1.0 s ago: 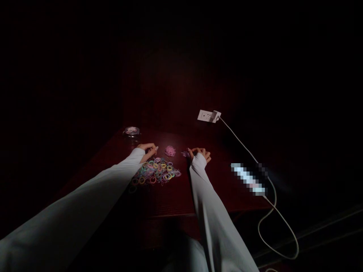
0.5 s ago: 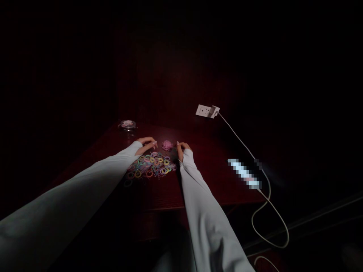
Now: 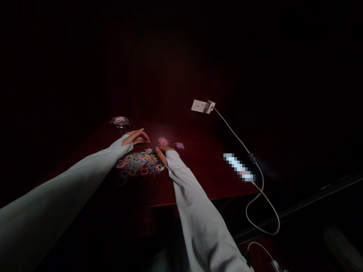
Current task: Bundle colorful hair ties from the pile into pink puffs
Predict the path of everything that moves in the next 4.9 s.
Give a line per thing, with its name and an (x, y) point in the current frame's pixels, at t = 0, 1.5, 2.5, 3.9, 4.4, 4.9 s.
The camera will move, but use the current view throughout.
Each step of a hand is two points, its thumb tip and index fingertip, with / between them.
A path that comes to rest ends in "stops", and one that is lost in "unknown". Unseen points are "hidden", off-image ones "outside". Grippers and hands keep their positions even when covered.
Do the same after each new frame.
left hand: (145, 128)/(145, 137) (148, 132)/(145, 141) (153, 143)/(150, 147) (152, 145)/(148, 150) (153, 140)/(152, 145) (153, 140)/(156, 145)
right hand: (154, 148)/(151, 149) (145, 148)/(145, 151) (154, 141)/(154, 145) (193, 136)/(189, 141) (152, 148)/(147, 137) (156, 142)/(153, 143)

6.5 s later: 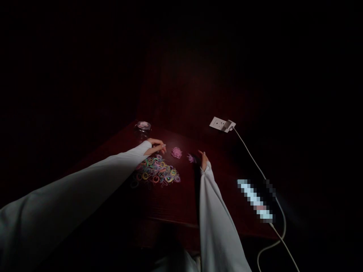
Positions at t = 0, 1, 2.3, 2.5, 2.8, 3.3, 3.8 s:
pile of colorful hair ties: (157, 172) (156, 176) (159, 182) (161, 181) (160, 187) (162, 185) (170, 190)
left hand: (167, 145)/(163, 151) (149, 180)/(150, 159) (153, 173)/(148, 156) (154, 170)/(151, 157) (149, 164)/(151, 155) (153, 178)/(154, 159) (149, 152)/(153, 151)
right hand: (204, 151)/(196, 151) (165, 175)/(178, 168) (184, 172)/(185, 166) (181, 174)/(182, 168) (181, 178)/(182, 171) (162, 184)/(176, 160) (170, 159)/(168, 159)

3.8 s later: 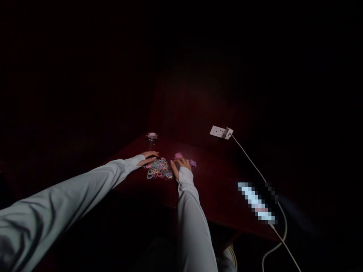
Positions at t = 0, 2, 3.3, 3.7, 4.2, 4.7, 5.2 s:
left hand: (155, 155)/(159, 156) (164, 154)/(166, 157) (172, 160)/(168, 164) (171, 159)/(168, 163) (165, 150)/(163, 156) (164, 155)/(165, 157) (159, 151)/(161, 153)

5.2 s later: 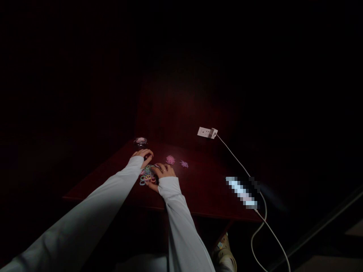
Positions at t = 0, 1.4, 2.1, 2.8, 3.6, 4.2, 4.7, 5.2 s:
left hand: (149, 156)/(152, 157) (138, 146)/(140, 154) (146, 152)/(147, 159) (162, 157)/(162, 161) (160, 154)/(160, 162) (162, 154)/(157, 163) (163, 153)/(157, 162) (155, 148)/(152, 158)
right hand: (147, 180)/(152, 166) (184, 154)/(181, 164) (173, 168)/(173, 168) (169, 165)/(172, 168) (164, 156)/(163, 160) (160, 158)/(160, 157) (159, 155)/(160, 157) unknown

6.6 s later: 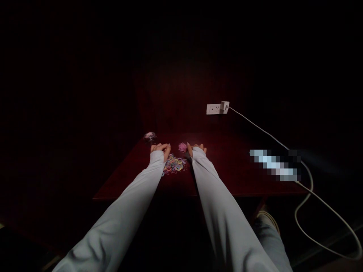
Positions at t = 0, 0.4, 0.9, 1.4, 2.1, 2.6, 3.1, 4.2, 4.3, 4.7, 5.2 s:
small purple hair tie: hidden hidden hidden hidden (181, 155) (180, 155) (178, 153) (178, 152) (178, 150) (178, 151) (189, 145)
left hand: (169, 145)/(167, 154) (170, 147)/(169, 155) (177, 155)/(180, 155) (179, 158)/(180, 163) (178, 154)/(177, 151) (177, 153)/(178, 155) (175, 150)/(175, 152) stops
right hand: (187, 144)/(185, 150) (189, 143)/(186, 150) (194, 162)/(191, 161) (188, 163)/(182, 160) (186, 158)/(183, 158) (183, 160)/(180, 160) unknown

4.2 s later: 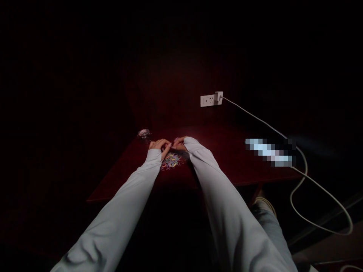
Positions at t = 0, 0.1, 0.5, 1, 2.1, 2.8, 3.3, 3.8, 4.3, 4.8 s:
pile of colorful hair ties: (171, 160) (171, 160) (171, 160) (171, 160) (171, 160) (171, 160) (171, 160) (157, 162) (163, 160) (166, 161)
small purple hair tie: (172, 146) (172, 145) (172, 145) (184, 138) hidden hidden hidden hidden hidden hidden
left hand: (169, 143)/(169, 147) (169, 143)/(169, 147) (169, 143)/(170, 146) (168, 144)/(170, 147) (166, 144)/(167, 149) (153, 144)/(150, 151) (149, 141)/(151, 150) (145, 137)/(151, 150) (148, 139)/(151, 150) (149, 141)/(151, 150)
right hand: (170, 149)/(174, 148) (174, 147)/(176, 147) (169, 148)/(172, 147) (182, 137)/(186, 139) (208, 143)/(210, 142) (196, 144)/(198, 138) (163, 159)/(161, 148) (157, 163)/(155, 156) (166, 151)/(163, 148) (172, 150)/(169, 148)

